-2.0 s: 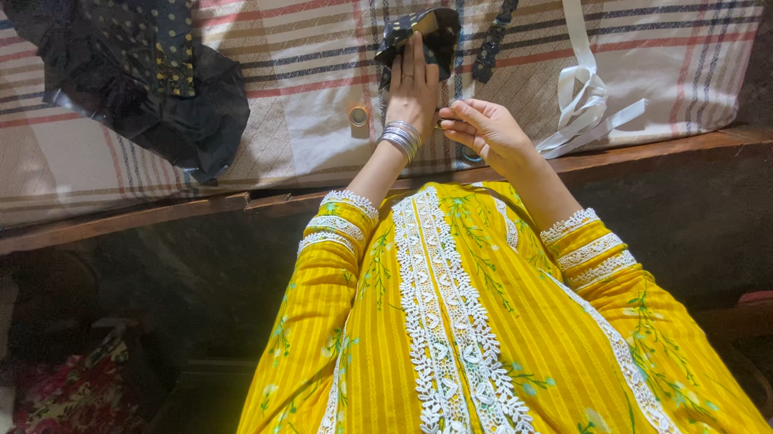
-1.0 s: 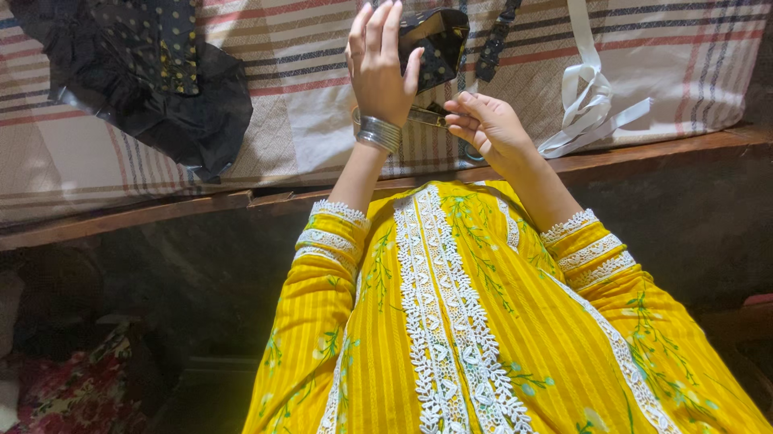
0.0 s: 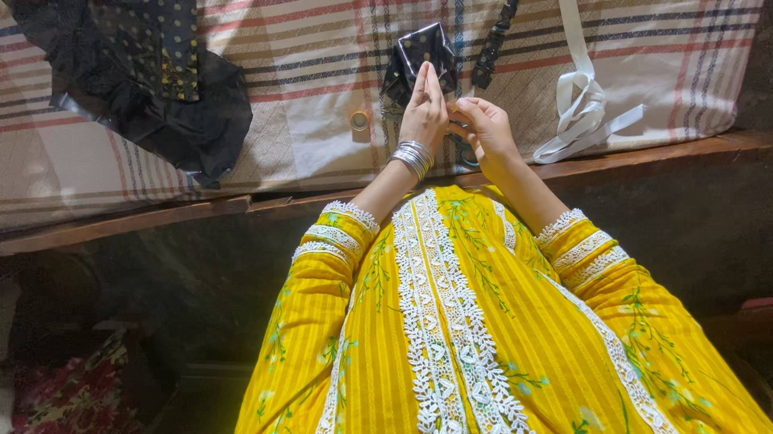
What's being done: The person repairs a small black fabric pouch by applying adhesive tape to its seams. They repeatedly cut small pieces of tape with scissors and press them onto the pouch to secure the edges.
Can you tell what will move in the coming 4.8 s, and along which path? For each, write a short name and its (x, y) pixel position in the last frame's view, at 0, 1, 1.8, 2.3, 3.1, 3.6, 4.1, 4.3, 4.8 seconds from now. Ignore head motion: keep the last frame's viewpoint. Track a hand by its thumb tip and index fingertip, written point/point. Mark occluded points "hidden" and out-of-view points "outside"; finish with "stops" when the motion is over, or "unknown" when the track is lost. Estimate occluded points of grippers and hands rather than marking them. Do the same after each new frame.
small black polka-dot pouch: (419, 60) (422, 62) (421, 59) (422, 60) (426, 61) (433, 61) (436, 58) (436, 57) (429, 53)
left hand: (431, 107)/(428, 77) (435, 124)/(436, 90) (435, 125)/(439, 92) (435, 128)/(441, 93) (436, 116)/(436, 99) (420, 92)/(428, 73) (421, 99)/(418, 88) (424, 85)/(424, 74) (418, 81)/(422, 69)
right hand: (463, 102)/(458, 104) (443, 83)/(439, 90) (429, 79)/(430, 83) (435, 77)/(436, 78) (439, 80)/(440, 82) (436, 80)/(441, 85) (438, 87)/(452, 93) (434, 97)/(448, 95) (434, 100)/(429, 80)

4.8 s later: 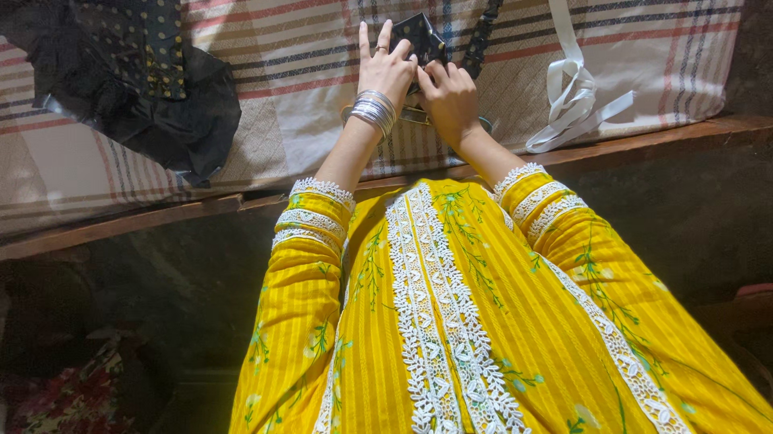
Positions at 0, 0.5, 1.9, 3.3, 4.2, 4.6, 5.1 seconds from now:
small black polka-dot pouch: (418, 42) (418, 38) (420, 44) (412, 51) (413, 43) (409, 43) (408, 56)
left hand: (408, 71)/(412, 59) (405, 80)/(407, 64) (422, 83)/(417, 69) (398, 72)/(395, 61) (411, 64)/(402, 56) (408, 63)/(410, 53) (373, 75)/(381, 52)
right hand: (424, 90)/(419, 69) (424, 85)/(419, 68) (425, 92)/(426, 86) (443, 30)/(442, 28) (433, 3)/outside (426, 91)/(425, 55) (421, 76)/(425, 66)

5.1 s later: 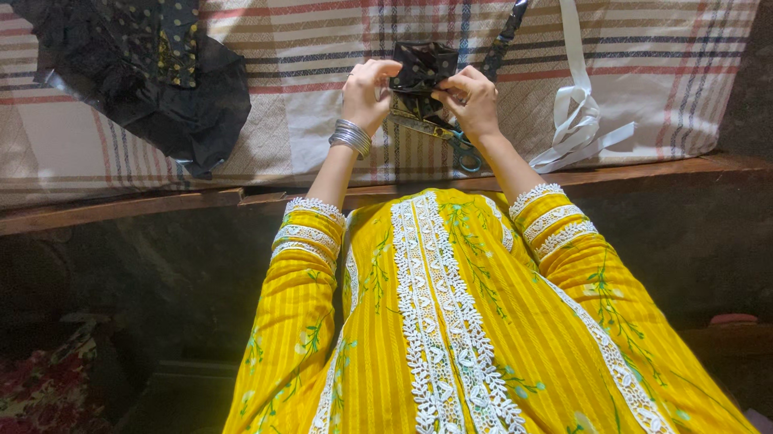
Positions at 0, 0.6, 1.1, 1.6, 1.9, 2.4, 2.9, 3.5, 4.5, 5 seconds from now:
small black polka-dot pouch: (423, 75) (423, 74) (423, 63) (427, 61) (428, 59) (425, 64) (432, 50) (434, 50) (437, 53) (436, 58)
left hand: (387, 90)/(397, 69) (400, 83)/(392, 73) (411, 71)/(391, 67) (410, 61)/(391, 70) (408, 65)/(389, 88) (407, 66)/(386, 88) (423, 81)/(425, 59) (419, 82)/(425, 55) stops
right hand: (434, 96)/(439, 86) (434, 93)/(450, 92) (423, 105)/(414, 73) (429, 102)/(415, 64) (432, 102)/(418, 65) (438, 110)/(430, 78) (437, 93)/(429, 62) (440, 95)/(434, 61) (450, 111)/(443, 79) (456, 109)/(448, 72)

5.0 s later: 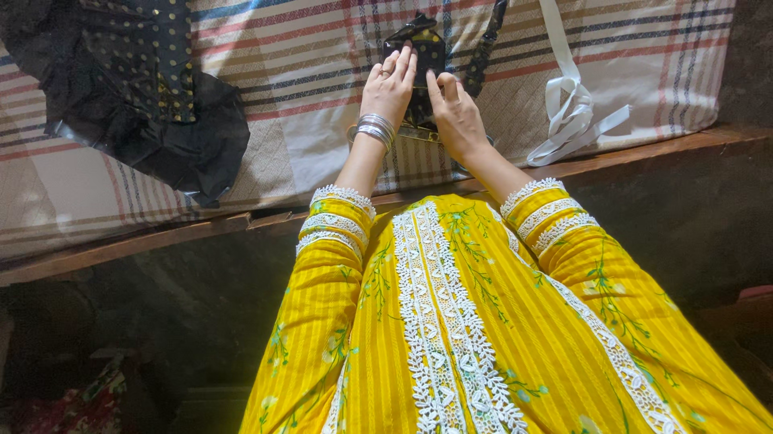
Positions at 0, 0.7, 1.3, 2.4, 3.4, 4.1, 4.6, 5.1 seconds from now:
small black polka-dot pouch: (419, 58) (419, 56) (415, 61) (413, 60) (396, 79) stops
small orange tape roll: (353, 133) (353, 133) hidden hidden (355, 127) (368, 130) (396, 149) (401, 148)
left hand: (401, 86)/(411, 52) (401, 91)/(410, 60) (389, 89)/(375, 81) (402, 57)/(379, 76) (356, 138)/(329, 115) (380, 135)/(365, 119) (408, 165)/(392, 124) (395, 158)/(397, 133)
right hand: (445, 106)/(433, 71) (441, 103)/(430, 51) (434, 97)/(420, 62) (437, 89)/(423, 69) (454, 92)/(455, 69) (433, 141)/(430, 131) (420, 143)/(403, 144) (427, 141)/(410, 147)

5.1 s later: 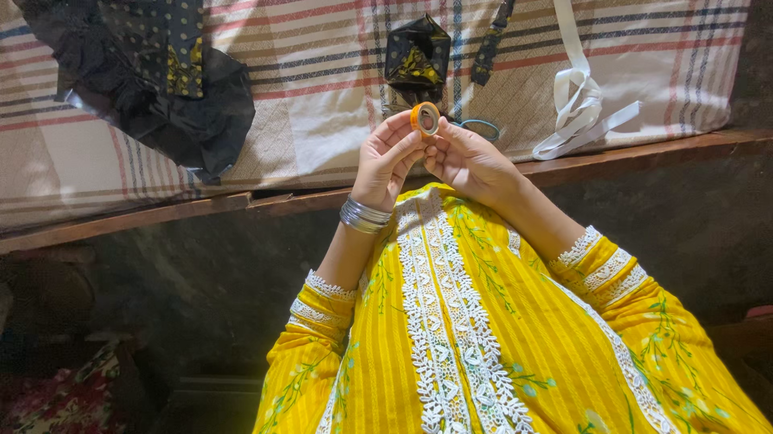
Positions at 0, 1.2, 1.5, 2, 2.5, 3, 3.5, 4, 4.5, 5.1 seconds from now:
small orange tape roll: (425, 118) (429, 118) (429, 116) (419, 139) (422, 130) (423, 130) (420, 144) (425, 137) (413, 151) (394, 174)
left hand: (415, 135)/(417, 112) (425, 139)/(415, 112) (420, 136)/(408, 115) (413, 147)/(414, 111) (419, 141)/(428, 102) (414, 135)/(430, 111) (414, 123)/(428, 119) (413, 134)/(427, 113) (406, 143)/(413, 134) (369, 124)/(376, 119)
right hand: (447, 121)/(429, 127) (450, 126)/(432, 127) (449, 129)/(433, 125) (431, 156)/(425, 147) (431, 154)/(432, 139) (424, 157)/(427, 143) (420, 162)/(424, 147) (423, 156)/(426, 144) (417, 171)/(419, 159) (412, 185)/(405, 176)

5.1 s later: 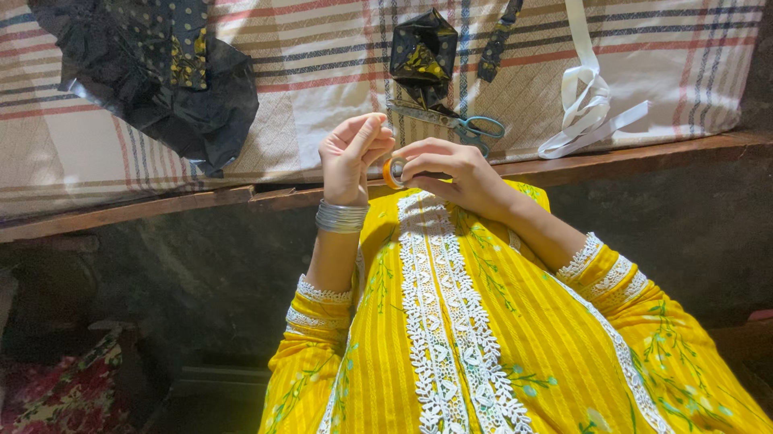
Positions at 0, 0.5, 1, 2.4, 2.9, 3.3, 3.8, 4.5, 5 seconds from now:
small orange tape roll: (396, 172) (404, 169) hidden (379, 102) (394, 126) (389, 129) (390, 131) (396, 114) (400, 104)
blue-handled scissors: (448, 121) (448, 121) (451, 123) (487, 149) (479, 186) (471, 178) (471, 180) (451, 127) (450, 132)
left hand: (372, 121)/(379, 116) (374, 119)/(383, 111) (370, 131)/(375, 120) (392, 174)/(378, 111) (389, 187)/(390, 110) (383, 193)/(384, 101) (382, 192)/(384, 105) (376, 127)/(367, 105) (410, 142)/(397, 115)
right hand: (415, 184)/(407, 174) (419, 175)/(413, 169) (468, 147)/(467, 130) (502, 187)/(517, 174) (539, 216)/(493, 202) (521, 199)/(508, 203) (505, 199)/(506, 203) (471, 152)/(476, 131) (469, 151)/(469, 134)

